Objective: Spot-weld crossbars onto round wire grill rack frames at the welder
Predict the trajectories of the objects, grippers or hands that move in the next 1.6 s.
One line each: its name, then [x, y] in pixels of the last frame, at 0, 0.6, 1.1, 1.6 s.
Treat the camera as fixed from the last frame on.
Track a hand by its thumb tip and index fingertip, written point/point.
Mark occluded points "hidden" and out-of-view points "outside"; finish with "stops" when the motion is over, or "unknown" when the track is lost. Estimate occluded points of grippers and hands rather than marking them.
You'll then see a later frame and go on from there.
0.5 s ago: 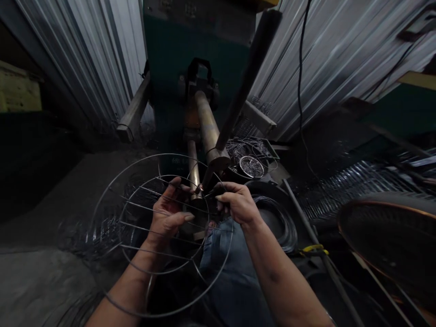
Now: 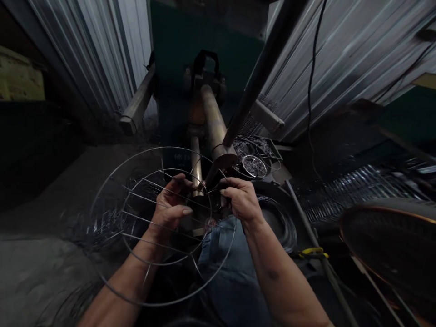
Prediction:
round wire grill rack: [162, 222] [163, 215] stops

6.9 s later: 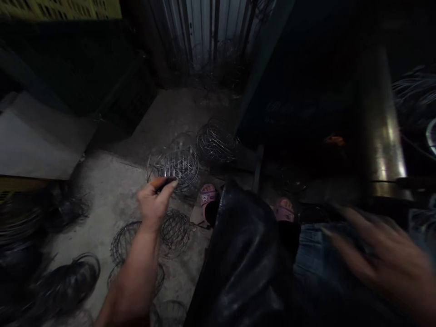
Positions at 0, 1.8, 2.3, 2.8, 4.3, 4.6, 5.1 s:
bunch of round wire racks: hidden hidden hidden [272, 187] [265, 181] [272, 181] [271, 180]
left hand: [176, 181]/[173, 177] [227, 213]/[226, 203] [211, 215]/[207, 209] [184, 220]/[181, 221] [182, 214]/[178, 213] [180, 201]/[171, 195] [188, 179]/[185, 169]

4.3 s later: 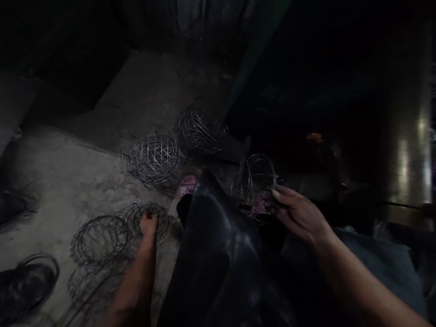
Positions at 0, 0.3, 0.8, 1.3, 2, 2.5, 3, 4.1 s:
bunch of round wire racks: [255, 184] [262, 184] [261, 184] [260, 186] [259, 185] [261, 185] [264, 182] [254, 174]
round wire grill rack: [155, 158] [155, 158] [155, 153] [156, 154] [154, 158] [151, 158] [140, 164] [214, 161]
left hand: [158, 210]/[154, 209] [155, 199]/[143, 191] [165, 172]/[162, 160] [164, 170]/[165, 161] [164, 168]/[161, 153] [163, 162]/[158, 150] [148, 168]/[142, 152] [250, 195]/[252, 192]
right hand: [269, 192]/[267, 186] [276, 195]/[277, 188] [273, 192]/[273, 189] [269, 194]/[269, 188] [269, 194]/[269, 189] [270, 194]/[270, 190] [274, 188]/[272, 184] [248, 203]/[241, 186]

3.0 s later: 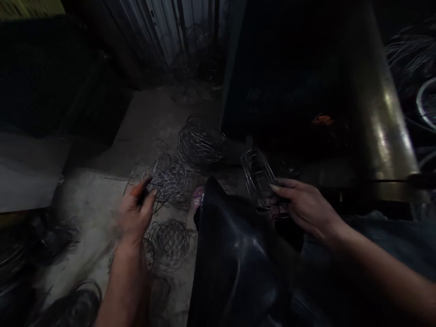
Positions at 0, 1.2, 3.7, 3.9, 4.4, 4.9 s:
bunch of round wire racks: [260, 182] [249, 175] [259, 178] [256, 177] [259, 180] [259, 181]
round wire grill rack: [149, 186] [210, 171] hidden hidden hidden hidden
left hand: [154, 189]/[148, 176] [248, 197]/[251, 193] [180, 235]/[176, 235] [177, 227]/[168, 225] [180, 191]/[174, 179] [179, 191]/[175, 181]
right hand: [269, 186]/[269, 182] [248, 205]/[241, 190] [269, 190]/[269, 191] [265, 189]/[265, 189] [267, 188]/[265, 184] [266, 192]/[265, 186]

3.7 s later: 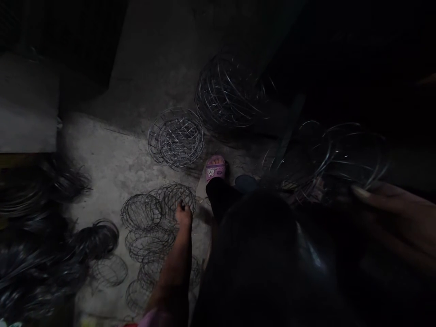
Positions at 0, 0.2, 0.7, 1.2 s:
left hand: [187, 202]/[183, 201] [185, 196]/[175, 192] [192, 158]/[185, 142] [190, 158]/[186, 145]
right hand: [350, 189]/[344, 188] [350, 187]/[342, 185] [349, 186]/[343, 178] [341, 190]/[340, 179]

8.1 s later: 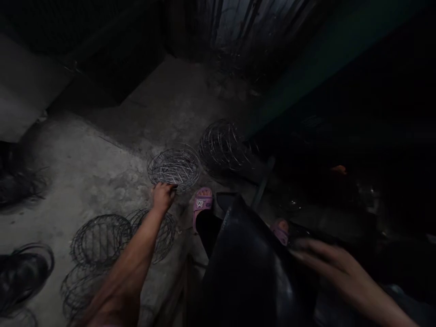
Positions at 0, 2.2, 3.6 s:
bunch of round wire racks: hidden [224, 199] [180, 206]
left hand: [175, 190]/[176, 186] [157, 179]/[158, 180] [168, 202]/[169, 200]
right hand: [279, 239]/[277, 235] [235, 206]/[236, 210] [190, 209]/[192, 207]

